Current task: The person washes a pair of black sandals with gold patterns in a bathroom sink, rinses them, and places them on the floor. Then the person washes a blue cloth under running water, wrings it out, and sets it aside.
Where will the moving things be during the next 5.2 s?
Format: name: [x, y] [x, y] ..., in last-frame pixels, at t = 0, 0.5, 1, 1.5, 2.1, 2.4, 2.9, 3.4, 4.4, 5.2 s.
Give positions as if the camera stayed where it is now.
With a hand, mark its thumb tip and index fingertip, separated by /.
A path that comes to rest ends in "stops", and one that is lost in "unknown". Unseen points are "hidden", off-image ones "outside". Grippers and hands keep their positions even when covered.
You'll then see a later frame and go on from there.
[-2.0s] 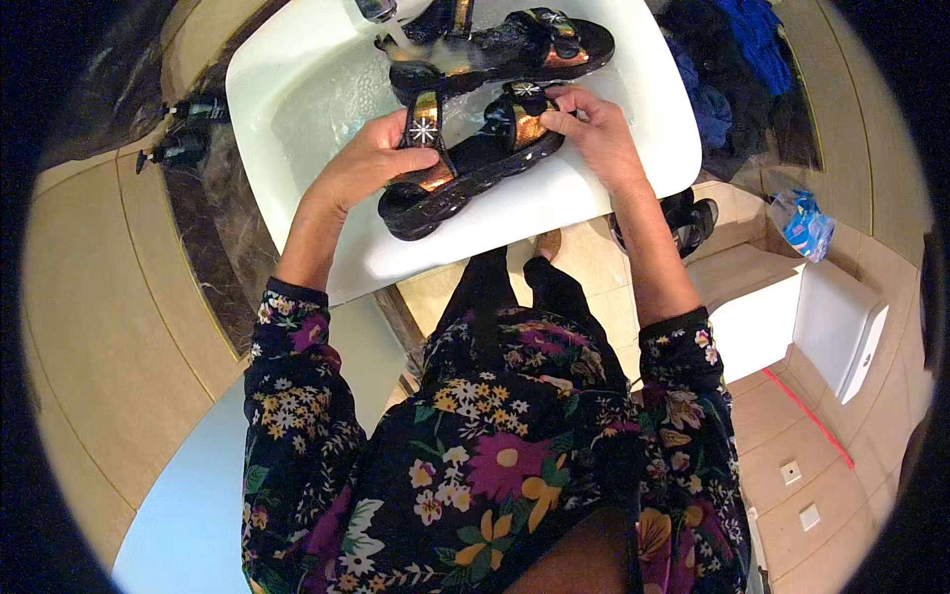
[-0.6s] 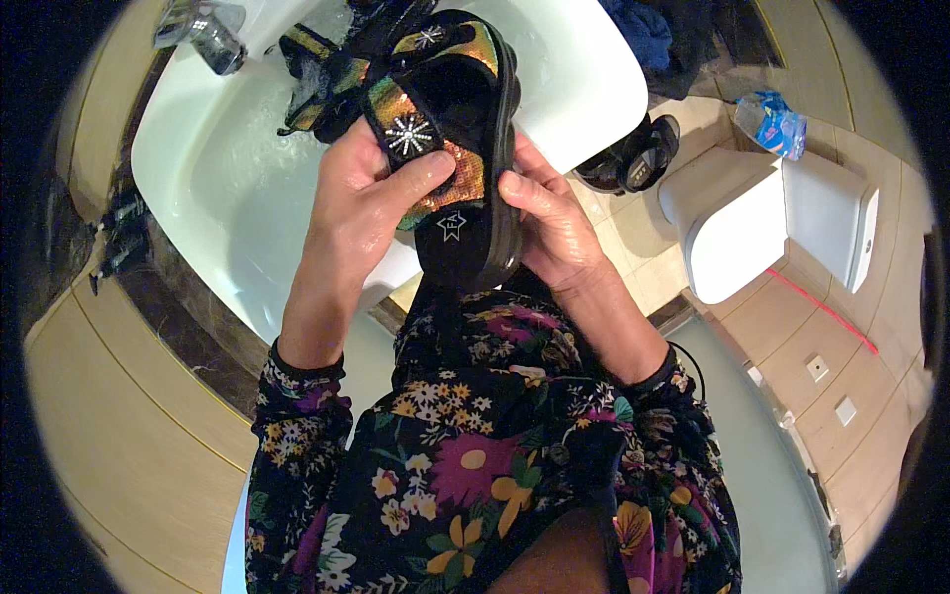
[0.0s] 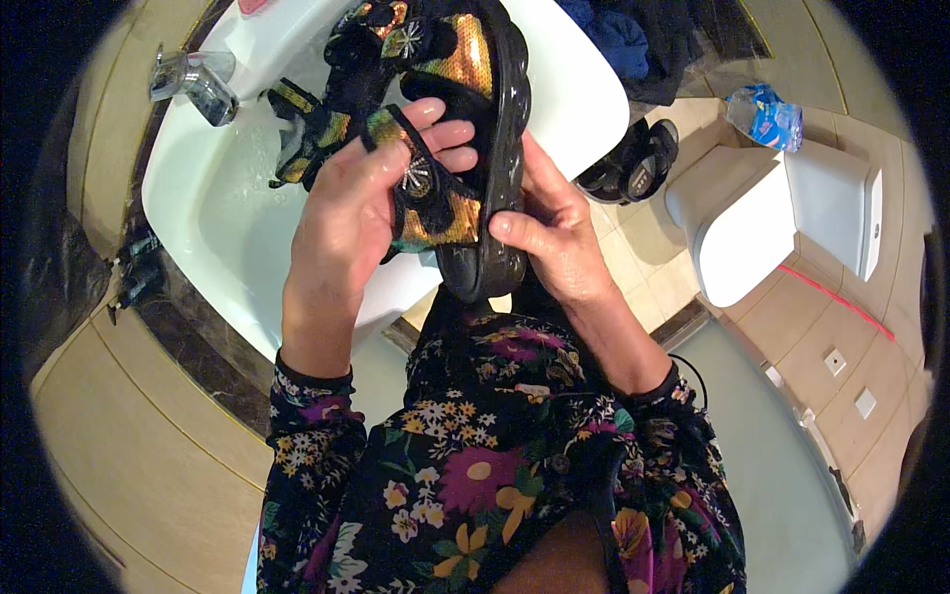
black sandal with gold straps: [463, 148] [468, 145] [470, 145] [537, 139] [488, 184] [424, 161] [414, 182] [413, 187] [473, 158] [492, 178]
left hand: [399, 142]/[438, 113] [414, 95]/[441, 111] [426, 106]/[464, 118] [482, 217]/[504, 180] [421, 130]/[462, 120] [365, 109]/[403, 99] [310, 129]/[381, 92] [296, 144]/[393, 90] [462, 136]/[424, 62] [458, 132]/[506, 122]
right hand: [485, 226]/[507, 122] [493, 248]/[511, 135] [511, 245]/[505, 139] [577, 166]/[529, 142] [540, 198]/[474, 213] [524, 243]/[519, 127] [504, 186]/[504, 128] [488, 207]/[499, 139] [501, 150]/[546, 57] [500, 126]/[512, 71]

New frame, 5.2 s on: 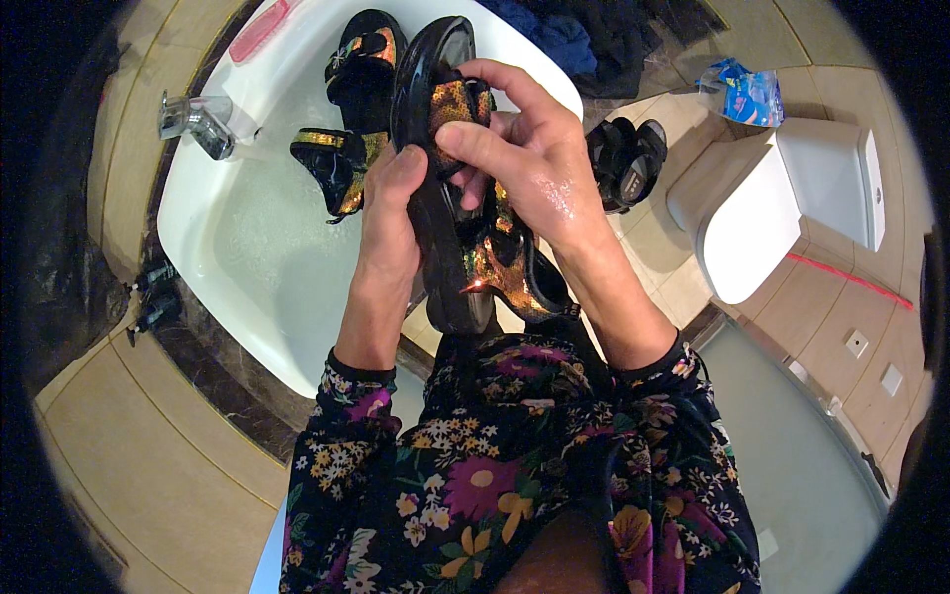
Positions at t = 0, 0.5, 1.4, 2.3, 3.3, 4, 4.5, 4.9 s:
black sandal with gold straps: [457, 186] [418, 156] [404, 152] [419, 218] stops
black sandal with gold straps: [356, 116] [356, 116] [364, 106] [350, 129] [370, 149] [375, 137] [361, 153] [371, 147]
left hand: [406, 142]/[460, 130] [397, 84]/[407, 82] [354, 143]/[371, 143] [319, 164]/[292, 154] [321, 189]/[321, 160] [328, 191]/[327, 151] [324, 243]/[314, 163] [336, 241]/[320, 166]
right hand: [443, 132]/[457, 82] [484, 72]/[482, 53] [427, 186]/[428, 113] [383, 176]/[381, 130] [433, 162]/[411, 132] [428, 151]/[406, 116] [413, 155]/[390, 118] [426, 154]/[396, 123]

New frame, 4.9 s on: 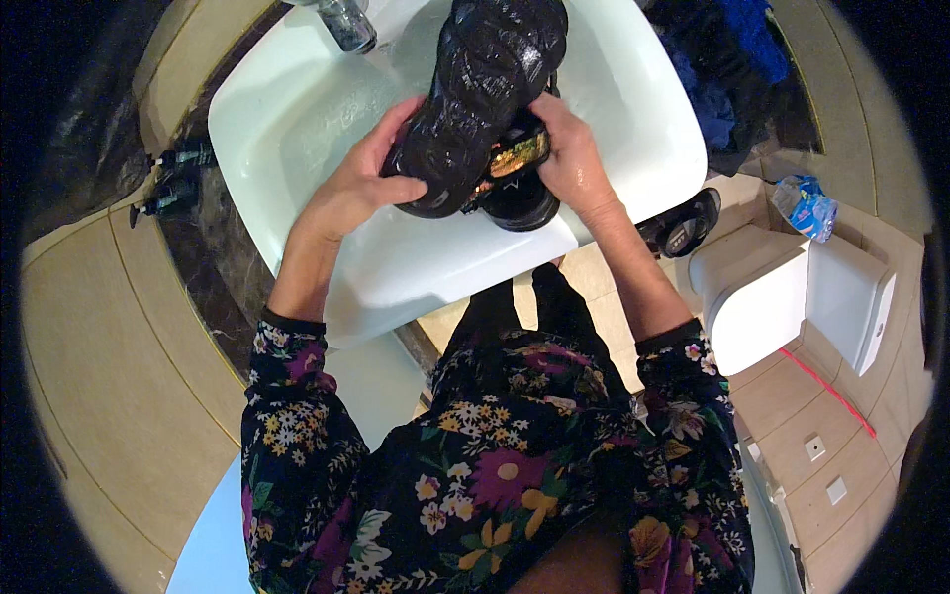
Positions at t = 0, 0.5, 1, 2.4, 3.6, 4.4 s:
black sandal with gold straps: [522, 198] [522, 198] [522, 198] [548, 121] [504, 133] [489, 128]
black sandal with gold straps: [478, 104] [462, 102] [458, 104] [456, 128] [418, 132] [441, 99]
left hand: [424, 184]/[425, 101] [464, 89]/[450, 82] [451, 112]/[450, 90] [437, 96]/[459, 112] [385, 105]/[435, 113] [446, 110]/[472, 118]
right hand: [530, 135]/[517, 93] [524, 142]/[504, 104] [541, 153]/[512, 113] [553, 110]/[571, 89] [514, 96]/[483, 102] [506, 99]/[487, 104]

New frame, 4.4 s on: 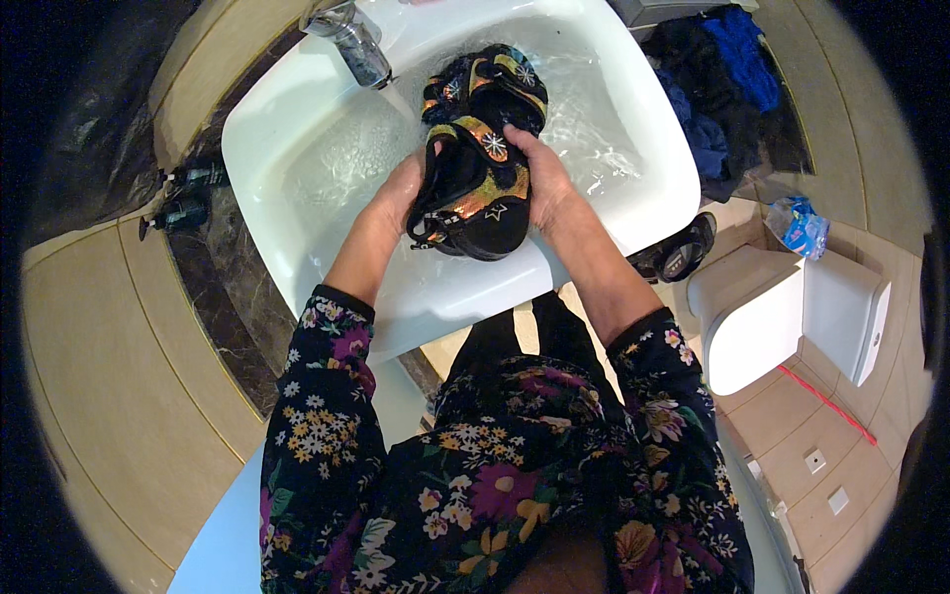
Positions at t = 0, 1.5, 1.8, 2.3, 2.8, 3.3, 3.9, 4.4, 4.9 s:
black sandal with gold straps: [487, 156] [678, 132] [705, 130] [601, 90] [428, 94] [664, 215] [672, 290] [620, 222] [610, 221]
black sandal with gold straps: [441, 126] [641, 239] [664, 218] [566, 137] [371, 40] hidden hidden [669, 215] [658, 217]
left hand: [446, 137]/[471, 146] [424, 237]/[413, 215] [465, 285]/[453, 242] [483, 282]/[473, 244] [454, 253]/[441, 227] [386, 229]/[381, 216] [333, 227]/[334, 219] [292, 243]/[295, 232] [296, 244]/[297, 235]
right hand: [503, 127]/[485, 132] [685, 130]/[691, 110] [723, 118]/[729, 101] [650, 109]/[684, 8] [533, 87]/outside [735, 208]/[754, 163] [688, 295]/[710, 284] [651, 232]/[673, 204] [633, 252]/[661, 213]

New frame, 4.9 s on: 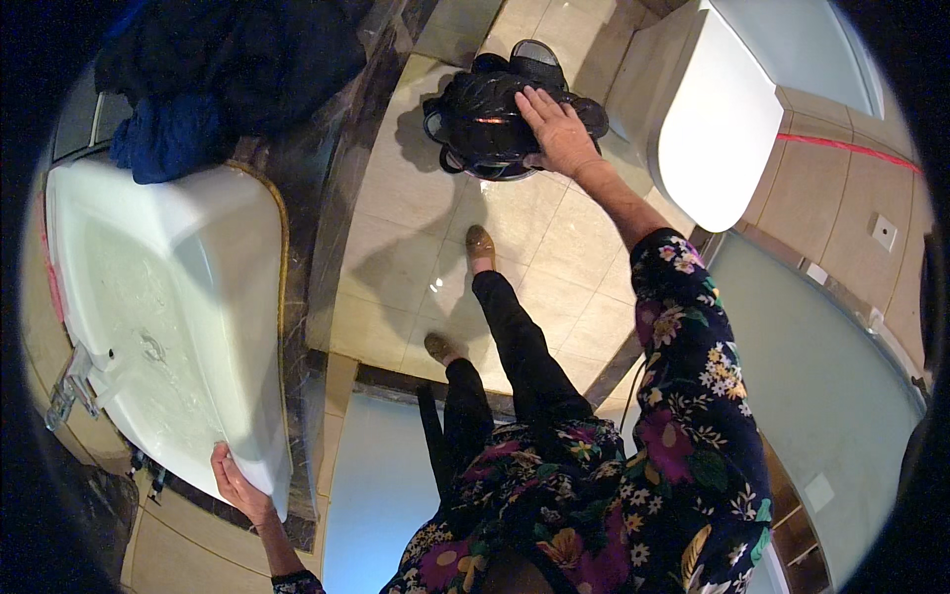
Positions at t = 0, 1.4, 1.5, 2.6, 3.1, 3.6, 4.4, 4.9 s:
black sandal with gold straps: [490, 141] [497, 230] [497, 230] [497, 230] [497, 230] [512, 233] [672, 189] [612, 82]
black sandal with gold straps: [512, 104] [511, 101] [511, 100] [556, 117] stops
left hand: [224, 460]/[225, 446] [212, 473]/[213, 459] [212, 474]/[212, 460] [224, 480]/[203, 467] [210, 488]/[184, 477] [201, 459]/[172, 445] [179, 486]/[175, 469] [181, 503]/[187, 486]
right hand: [528, 160]/[515, 94] [534, 115]/[511, 86] [536, 118]/[512, 87] [532, 145]/[533, 118] [489, 252]/[506, 248] [485, 260]/[500, 258] [691, 185]/[683, 186] [562, 75]/[599, 66]

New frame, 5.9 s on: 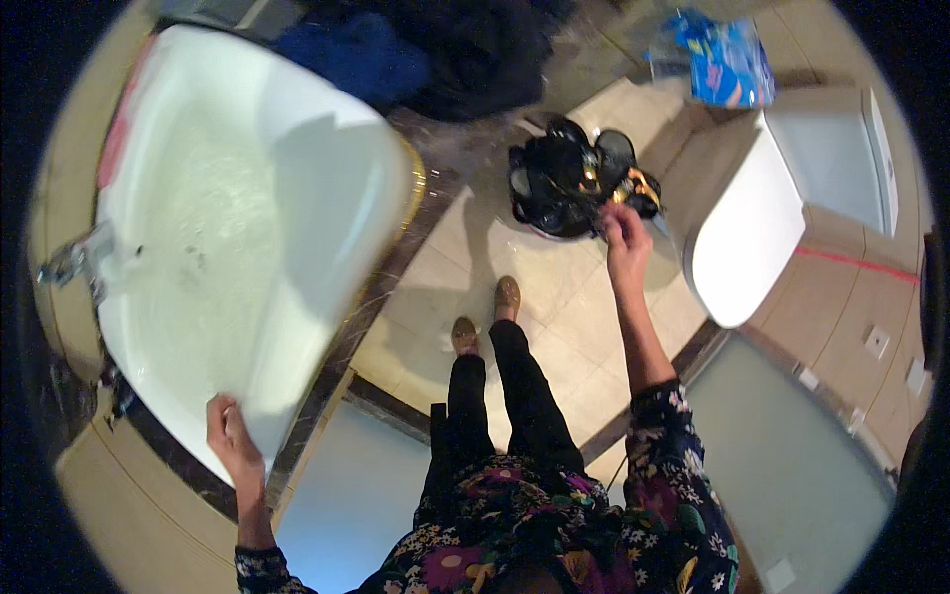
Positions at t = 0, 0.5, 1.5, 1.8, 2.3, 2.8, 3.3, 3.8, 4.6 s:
left hand: [230, 407]/[234, 403] [261, 391]/[256, 386] [284, 378]/[273, 370] [281, 376]/[272, 368] [281, 384]/[266, 374] [242, 342]/[226, 326] [261, 261]/[261, 253] [305, 223]/[299, 224] [238, 268]/[233, 263]
right hand: [607, 217]/[606, 206] [286, 234]/[270, 219] [128, 167]/[132, 170] [115, 180]/[123, 181] [118, 201]/[131, 202] [115, 202]/[129, 201] [116, 211]/[126, 211] [154, 171]/[165, 170] [131, 235]/[137, 221]

